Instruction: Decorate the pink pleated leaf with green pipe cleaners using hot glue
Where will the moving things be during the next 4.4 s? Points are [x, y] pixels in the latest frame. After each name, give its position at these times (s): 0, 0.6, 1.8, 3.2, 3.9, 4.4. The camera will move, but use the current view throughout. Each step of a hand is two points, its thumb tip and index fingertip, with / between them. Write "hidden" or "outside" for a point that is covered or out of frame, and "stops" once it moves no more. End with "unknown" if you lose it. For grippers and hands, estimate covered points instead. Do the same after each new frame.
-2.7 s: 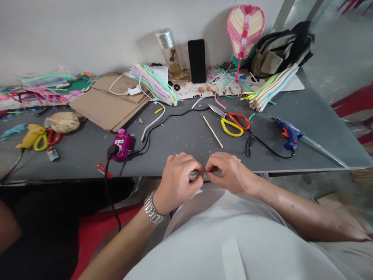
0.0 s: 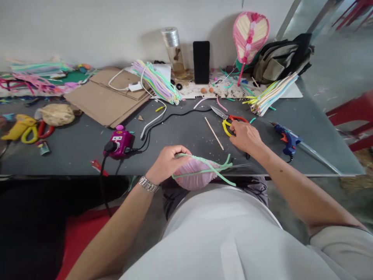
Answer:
pink pleated leaf with green pipe cleaner trim: [194, 173] [190, 172] [188, 168] [183, 165] [187, 166] [180, 163]
scissors with red and yellow handles: [230, 122] [227, 122] [243, 158] [236, 179] [236, 180] [254, 166]
left hand: [192, 157]/[190, 160] [186, 158]/[185, 160] [185, 149]/[184, 148] [171, 167]/[170, 166] [175, 170]/[177, 171] [162, 160]/[160, 159]
right hand: [234, 137]/[230, 131] [236, 128]/[235, 119] [236, 170]/[246, 167] [238, 187]/[244, 178] [238, 187]/[249, 189] [247, 175]/[254, 164]

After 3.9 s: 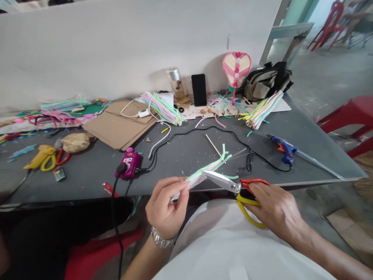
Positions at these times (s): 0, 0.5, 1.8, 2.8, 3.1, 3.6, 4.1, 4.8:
pink pleated leaf with green pipe cleaner trim: [194, 180] [187, 178] [202, 191] [200, 190] [201, 190] [203, 191] [206, 194] [207, 197]
scissors with red and yellow handles: [240, 191] [255, 176] [233, 144] stops
left hand: [183, 185]/[186, 185] [171, 176]/[170, 176] [195, 172]/[195, 171] [198, 187]/[189, 194] [198, 188]/[186, 195] [197, 175]/[197, 169] [199, 172]/[202, 171] [207, 172]/[211, 174]
right hand: [243, 197]/[254, 200] [251, 186]/[256, 174] [217, 184]/[223, 184] [215, 189]/[221, 184] [216, 184]/[224, 183] [217, 190]/[227, 188] [222, 193]/[231, 191] [223, 195]/[232, 194]

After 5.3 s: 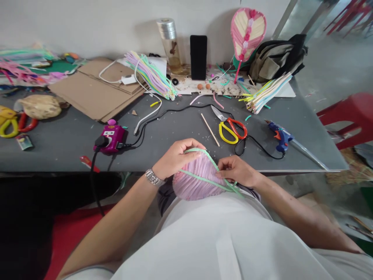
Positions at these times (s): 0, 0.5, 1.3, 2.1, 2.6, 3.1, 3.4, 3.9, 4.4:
pink pleated leaf with green pipe cleaner trim: [196, 175] [195, 174] [208, 138] [207, 123] [168, 124] [194, 131] [196, 130] [199, 130] [200, 132]
left hand: [202, 154]/[204, 151] [200, 147]/[201, 150] [182, 152]/[187, 151] [212, 160]/[203, 156] [192, 153]/[195, 161] [205, 159]/[204, 165] [209, 160]/[207, 169] [208, 162]/[207, 166] [200, 159]/[201, 159]
right hand: [213, 177]/[222, 175] [216, 181]/[221, 176] [227, 153]/[233, 155] [215, 150]/[219, 153] [206, 166]/[193, 159] [208, 155]/[210, 157] [208, 155]/[214, 157] stops

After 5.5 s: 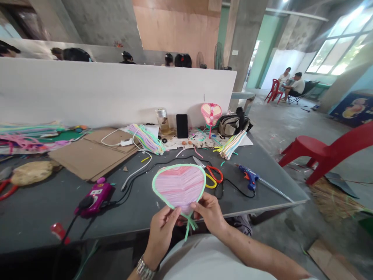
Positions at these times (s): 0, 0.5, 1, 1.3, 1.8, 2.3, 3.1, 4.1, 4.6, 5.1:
pink pleated leaf with green pipe cleaner trim: [180, 186] [182, 186] [190, 188] [189, 195] [181, 206] [183, 208] [185, 207] [184, 206] [186, 207] [186, 201]
left hand: [183, 208]/[184, 213] [183, 208]/[183, 213] [186, 208]/[187, 214] [185, 214]/[185, 217] [170, 195]/[172, 194] [170, 196]/[171, 195] [174, 194]/[174, 190] [171, 192]/[174, 196] [173, 191]/[176, 196] [172, 188]/[172, 189]
right hand: [189, 205]/[193, 206] [192, 199]/[193, 197] [194, 168]/[195, 166] [196, 177]/[196, 178] [192, 188]/[190, 190] [191, 190]/[189, 191] [194, 188]/[190, 190] [189, 188]/[187, 191] [189, 188]/[188, 191] [190, 184]/[189, 182]

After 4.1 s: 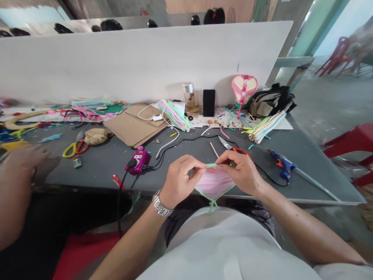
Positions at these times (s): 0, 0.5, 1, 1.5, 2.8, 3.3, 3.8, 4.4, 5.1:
pink pleated leaf with green pipe cleaner trim: [213, 181] [216, 182] [214, 177] [210, 175] [212, 176] [213, 176] [220, 171] [220, 171] [211, 160]
left hand: [202, 166]/[204, 170] [204, 166]/[206, 171] [201, 162]/[201, 163] [203, 160]/[203, 162] [207, 160]/[208, 160] [205, 160]/[204, 161] [211, 181]/[208, 181] [208, 176]/[204, 180] [203, 176]/[200, 179]
right hand: [219, 165]/[217, 167] [219, 165]/[217, 168] [219, 161]/[218, 160] [212, 158]/[215, 160] [211, 159]/[210, 159] [214, 157]/[213, 160] [220, 151]/[220, 150] [220, 151]/[220, 151] [225, 152]/[225, 149]

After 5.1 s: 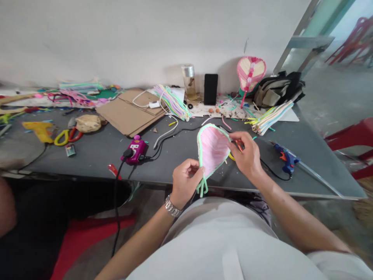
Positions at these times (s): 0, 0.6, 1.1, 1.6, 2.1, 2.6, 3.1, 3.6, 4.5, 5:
pink pleated leaf with green pipe cleaner trim: [212, 151] [202, 152] [195, 168] [198, 169] [197, 170] [198, 169] [198, 169] [199, 169] [204, 167] [206, 177]
left hand: [204, 168]/[201, 170] [209, 171]/[215, 165] [202, 151]/[201, 152] [202, 156]/[204, 156] [203, 157]/[205, 157] [203, 157]/[206, 158] [201, 158]/[206, 156] [204, 156]/[205, 157] [200, 169]/[192, 171] [204, 171]/[199, 177]
right hand: [228, 143]/[228, 139] [214, 171]/[216, 166] [213, 168]/[212, 165] [218, 160]/[213, 162] [217, 159]/[214, 162] [217, 163]/[216, 168] [220, 161]/[217, 167] [220, 161]/[219, 157] [228, 160]/[229, 167] [225, 176]/[226, 184]

